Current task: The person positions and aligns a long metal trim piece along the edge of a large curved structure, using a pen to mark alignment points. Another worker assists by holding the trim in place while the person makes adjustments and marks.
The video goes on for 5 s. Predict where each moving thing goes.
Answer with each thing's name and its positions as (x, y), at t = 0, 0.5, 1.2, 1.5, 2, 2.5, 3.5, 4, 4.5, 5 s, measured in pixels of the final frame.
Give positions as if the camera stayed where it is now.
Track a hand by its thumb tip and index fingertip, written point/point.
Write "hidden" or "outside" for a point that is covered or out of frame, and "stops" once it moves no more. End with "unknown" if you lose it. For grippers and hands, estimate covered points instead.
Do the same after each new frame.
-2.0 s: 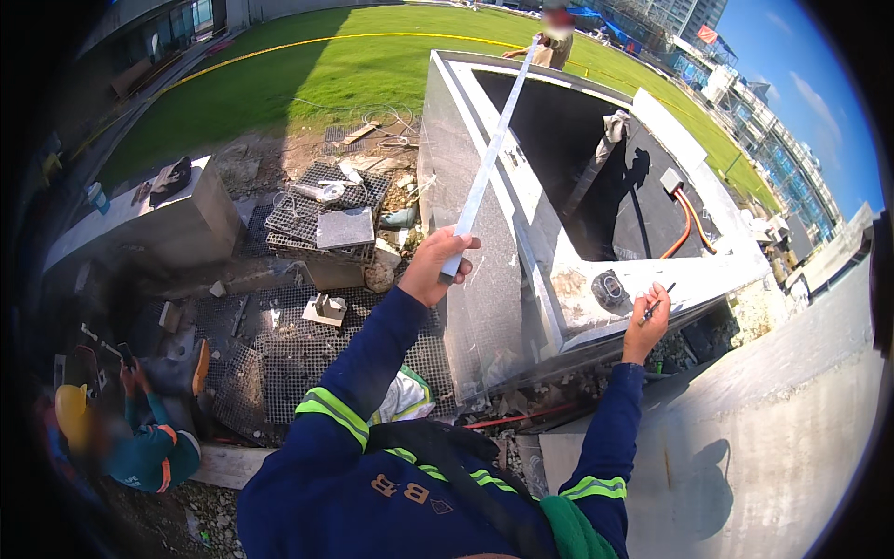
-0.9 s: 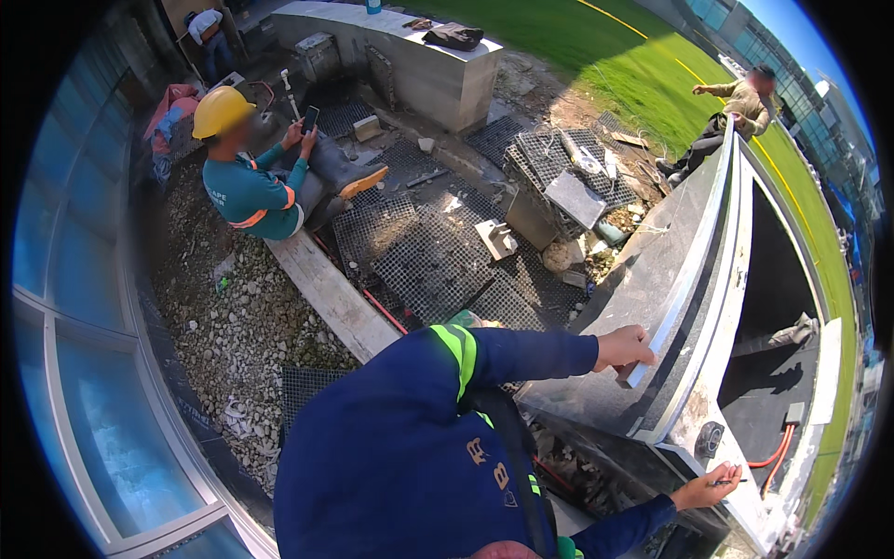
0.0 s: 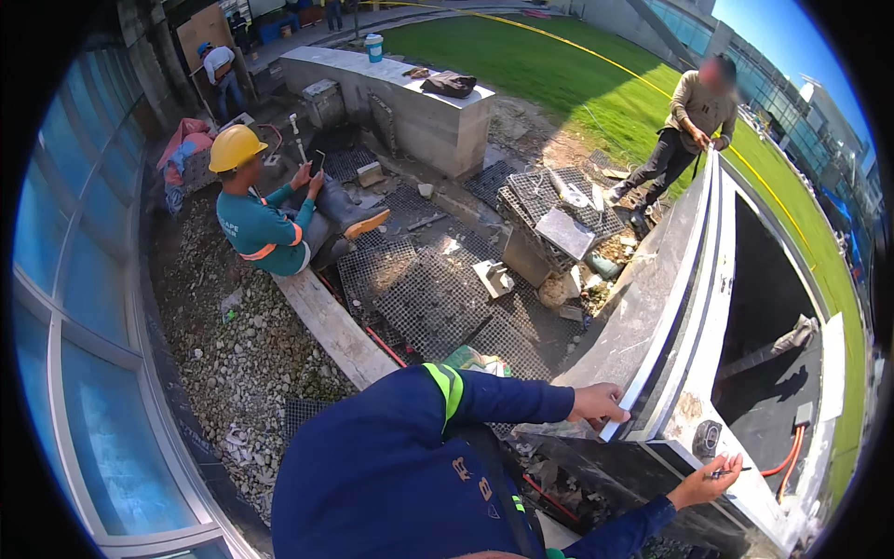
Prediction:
long silver metal trim: (684, 284) (687, 320) (671, 366) (667, 376) (667, 371) (666, 373) (673, 344) (673, 346) (680, 340) (696, 297)
black marking pen: (728, 472) (726, 470) (724, 465) (717, 465) (715, 465) (716, 465) (652, 374) (650, 357) (687, 293) (707, 226)
left hand: (628, 416)/(625, 406) (632, 452)/(627, 436) (632, 436)/(634, 438) (634, 438)/(637, 438) (636, 438)/(640, 441) (636, 438)/(639, 443) (635, 444)/(628, 446) (631, 452)/(619, 444) (627, 455)/(615, 445) (618, 456)/(615, 450)
right hand: (727, 457)/(739, 454) (726, 457)/(738, 455) (726, 457)/(739, 455) (728, 454)/(741, 453) (731, 453)/(743, 451) (729, 454)/(743, 453) (650, 415)/(659, 410) (653, 401)/(663, 398) (687, 315)/(694, 310) (707, 243)/(713, 244)

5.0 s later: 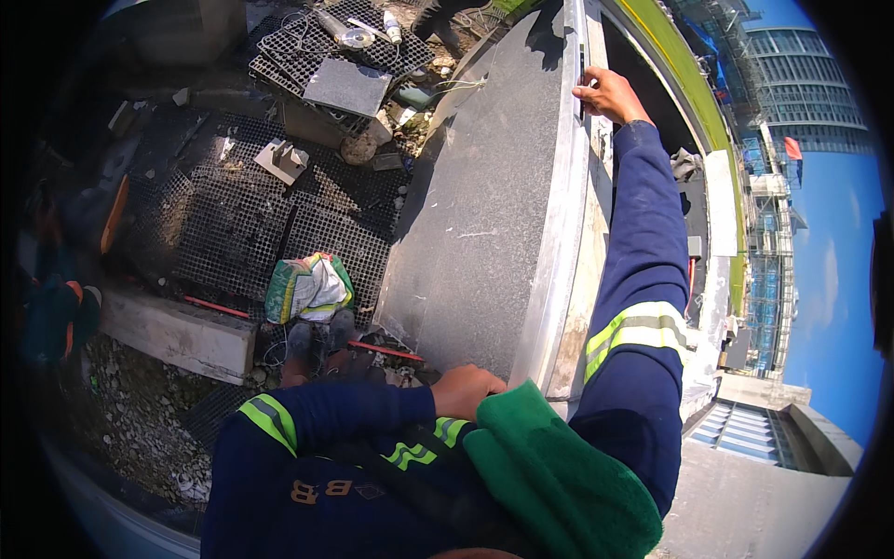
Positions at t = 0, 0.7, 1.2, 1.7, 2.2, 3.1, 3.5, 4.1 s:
long silver metal trim: (568, 182) (571, 160) (566, 183) (569, 190) (571, 174) (558, 201) (554, 210) (472, 252)
black marking pen: (583, 70) (581, 39) (578, 48) hidden hidden hidden hidden hidden
left hand: (498, 416)/(492, 402) (495, 399)/(499, 385) (505, 422)/(488, 403) (503, 416)/(487, 397) (506, 410)/(491, 392) (506, 415)/(506, 394) (514, 420)/(516, 391) (421, 460)/(414, 431)
right hand: (576, 88)/(586, 89) (581, 60)/(586, 50) (643, 246)/(650, 223) (620, 382)/(624, 377) (616, 375)/(621, 372) (617, 374)/(622, 370) (614, 386)/(630, 375) (439, 274)/(477, 228)

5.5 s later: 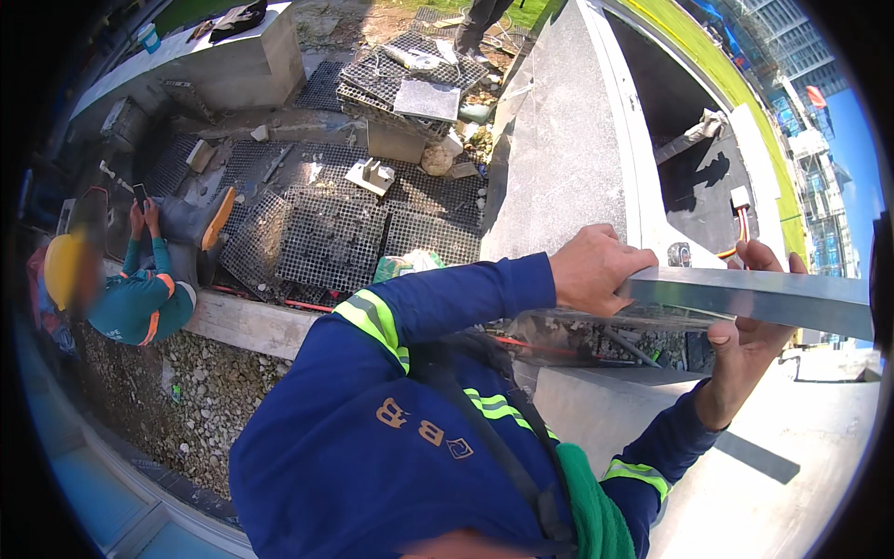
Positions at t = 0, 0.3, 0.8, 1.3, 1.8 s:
long silver metal trim: (761, 296) (719, 184) (644, 70) (663, 94) (559, 61)
left hand: (624, 293)/(647, 270) (602, 262)/(613, 237) (539, 250)/(547, 217) (445, 251)/(438, 231) (405, 293)/(394, 273)
right hand: (717, 331)/(794, 253) (642, 206)/(707, 180) (565, 191)/(599, 171) (506, 207)/(527, 203) (506, 128)/(532, 127)

